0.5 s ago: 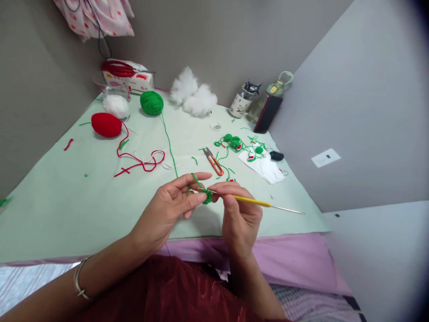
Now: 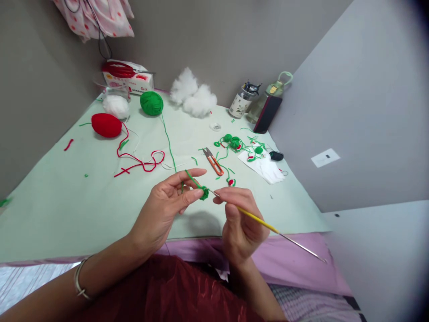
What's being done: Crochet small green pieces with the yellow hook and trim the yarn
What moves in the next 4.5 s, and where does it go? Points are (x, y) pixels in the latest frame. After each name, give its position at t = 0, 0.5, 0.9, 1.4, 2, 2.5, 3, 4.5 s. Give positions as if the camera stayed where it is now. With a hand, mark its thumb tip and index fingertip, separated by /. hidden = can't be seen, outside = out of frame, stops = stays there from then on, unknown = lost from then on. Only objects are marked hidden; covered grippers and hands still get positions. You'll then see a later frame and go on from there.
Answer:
yellow-handled crochet hook: (261, 222) (258, 230) (246, 241) (253, 241) (260, 236) (268, 232) (254, 224) (272, 212)
green crochet leaf with chain: (204, 193) (203, 192) (205, 192) (204, 192) (206, 191) (207, 192) (214, 196) (209, 195)
left hand: (206, 188)/(205, 171) (205, 187)/(203, 169) (205, 188)/(204, 171) (205, 188)/(202, 172) (208, 185)/(206, 171) (207, 184)/(206, 169) (215, 190)/(204, 163) (207, 188)/(203, 164)
right hand: (231, 202)/(219, 198) (225, 205)/(215, 199) (220, 208)/(213, 200) (224, 212)/(216, 202) (228, 208)/(220, 200) (233, 208)/(223, 201) (222, 200)/(215, 193) (232, 200)/(222, 196)

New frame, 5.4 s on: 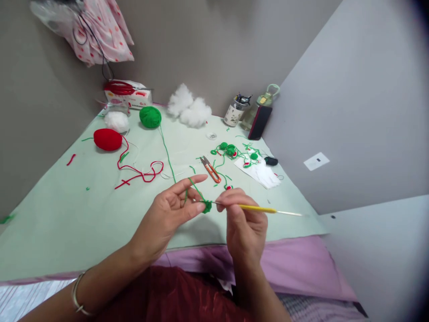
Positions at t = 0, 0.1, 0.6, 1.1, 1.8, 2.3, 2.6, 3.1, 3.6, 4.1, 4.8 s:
yellow-handled crochet hook: (260, 209) (250, 213) (255, 216) (232, 232) (242, 207) (242, 201) (242, 200) (252, 206) (247, 238) (234, 244) (249, 208)
green crochet leaf with chain: (206, 207) (207, 207) (199, 202) (202, 207) (202, 204) (200, 198) (203, 200) (201, 203) (200, 204) (199, 210) (200, 207)
right hand: (230, 202)/(220, 206) (222, 203)/(212, 204) (223, 204)/(216, 201) (208, 208)/(200, 203) (216, 197)/(210, 196) (219, 196)/(212, 196) (220, 196)/(214, 196) (227, 200)/(216, 199) (212, 216)/(203, 212) (210, 217)/(202, 210) (223, 202)/(216, 203)

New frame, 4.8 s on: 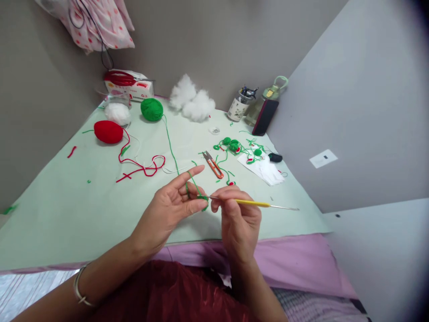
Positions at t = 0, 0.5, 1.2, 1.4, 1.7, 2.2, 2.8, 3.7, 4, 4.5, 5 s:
yellow-handled crochet hook: (255, 204) (247, 189) (244, 198) (242, 198) (227, 187) (243, 200) (249, 198) (254, 205) (231, 221) (233, 219) (224, 231)
green crochet leaf with chain: (203, 201) (202, 211) (204, 196) (204, 194) (209, 197) (207, 199) (202, 198) (195, 200) (201, 208) (196, 206) (199, 213)
left hand: (209, 200)/(204, 165) (207, 212)/(216, 182) (205, 195)/(206, 175) (206, 195)/(206, 175) (208, 205)/(204, 175) (207, 194)/(208, 174) (207, 193)/(203, 166) (205, 190)/(208, 177) (207, 191)/(207, 172) (205, 189)/(204, 171) (208, 194)/(208, 173)
right hand: (227, 197)/(221, 198) (237, 188)/(229, 194) (220, 191)/(216, 189) (219, 190)/(215, 188) (222, 182)/(216, 180) (217, 191)/(212, 188) (221, 193)/(214, 190) (223, 195)/(216, 191) (214, 198)/(207, 192) (208, 200)/(200, 193) (210, 201)/(203, 195)

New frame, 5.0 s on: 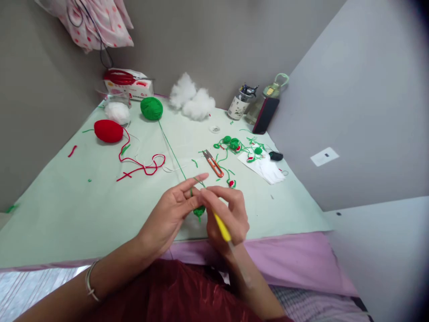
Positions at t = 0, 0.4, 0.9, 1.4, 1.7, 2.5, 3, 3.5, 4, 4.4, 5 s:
yellow-handled crochet hook: (223, 229) (243, 199) (250, 195) (243, 199) (227, 223) (249, 205) (246, 216) (233, 193) (229, 172) (241, 139) (222, 162)
green crochet leaf with chain: (199, 211) (198, 210) (194, 202) (196, 211) (193, 204) (190, 207) (186, 189) (187, 174) (194, 160) (197, 154) (193, 158)
left hand: (208, 192)/(207, 172) (209, 195)/(208, 172) (205, 188)/(202, 165) (210, 195)/(208, 169) (205, 185)/(208, 173) (210, 189)/(207, 167) (210, 180)/(201, 155) (209, 162)/(202, 144) (207, 139)/(206, 132) (204, 138)/(203, 127) (201, 133)/(203, 128)
right hand: (210, 199)/(203, 193) (215, 191)/(207, 189) (222, 191)/(213, 188) (217, 189)/(209, 188) (212, 197)/(203, 191) (214, 194)/(206, 190) (219, 191)/(211, 184) (213, 174)/(202, 163) (214, 154)/(205, 139) (208, 139)/(200, 133) (210, 145)/(200, 128)

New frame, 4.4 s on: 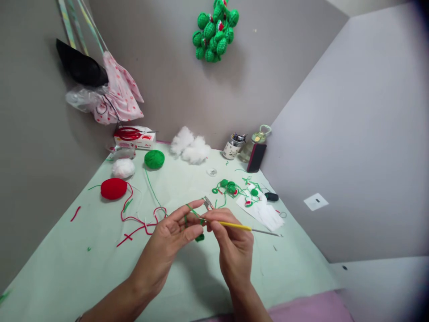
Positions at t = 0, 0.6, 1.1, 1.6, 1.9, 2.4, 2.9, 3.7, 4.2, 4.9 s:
yellow-handled crochet hook: (239, 226) (224, 253) (249, 211) (242, 238) (254, 222) (252, 211) (215, 245) (238, 214) (232, 201) (224, 247)
green crochet leaf with chain: (200, 236) (196, 239) (224, 226) (203, 229) (198, 227) (201, 213) (197, 226) (195, 231) (200, 237) (207, 234)
left hand: (206, 223)/(204, 200) (204, 216)/(204, 198) (211, 236)/(211, 207) (218, 213)/(211, 188) (208, 210)/(211, 198) (205, 211)/(206, 196) (207, 207)/(208, 194) (210, 214)/(210, 194) (210, 233)/(212, 205) (213, 210)/(216, 198)
right hand: (210, 221)/(202, 220) (211, 225)/(202, 217) (235, 206)/(228, 207) (219, 220)/(212, 213) (229, 214)/(222, 209) (233, 208)/(225, 208) (208, 219)/(201, 210) (218, 209)/(213, 207) (228, 196)/(225, 196) (216, 221)/(207, 213)

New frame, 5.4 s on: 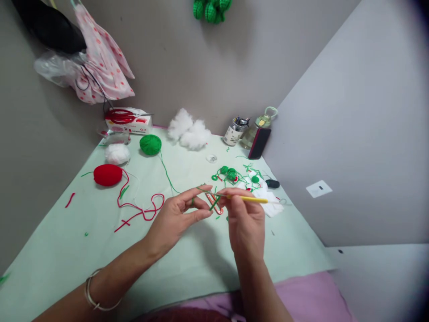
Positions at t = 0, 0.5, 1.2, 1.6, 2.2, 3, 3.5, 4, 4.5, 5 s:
yellow-handled crochet hook: (253, 199) (245, 189) (252, 182) (272, 188) (254, 202) (247, 186) (242, 189) (248, 219) (244, 217) (253, 201)
green crochet leaf with chain: (214, 205) (224, 219) (240, 208) (241, 204) (222, 210) (219, 208) (220, 212) (223, 207) (219, 204) (222, 202)
small green crochet piece: (214, 177) (214, 177) (217, 174) (216, 183) (207, 193) (218, 189) (214, 200) (219, 189) (213, 189) (207, 193)
left hand: (214, 210)/(214, 188) (206, 202)/(211, 209) (223, 174)/(221, 171) (221, 181)/(216, 181) (211, 190)/(208, 191) (206, 178)/(203, 169) (194, 160)/(185, 175) (207, 190)/(209, 190) (215, 187)/(208, 169) (212, 184)/(211, 170)
right hand: (231, 194)/(225, 192) (242, 187)/(236, 190) (247, 183)/(243, 189) (251, 183)/(245, 182) (229, 195)/(223, 189) (229, 183)/(224, 183) (226, 190)/(219, 192) (225, 199)/(220, 190) (221, 199)/(217, 189) (230, 195)/(226, 189)

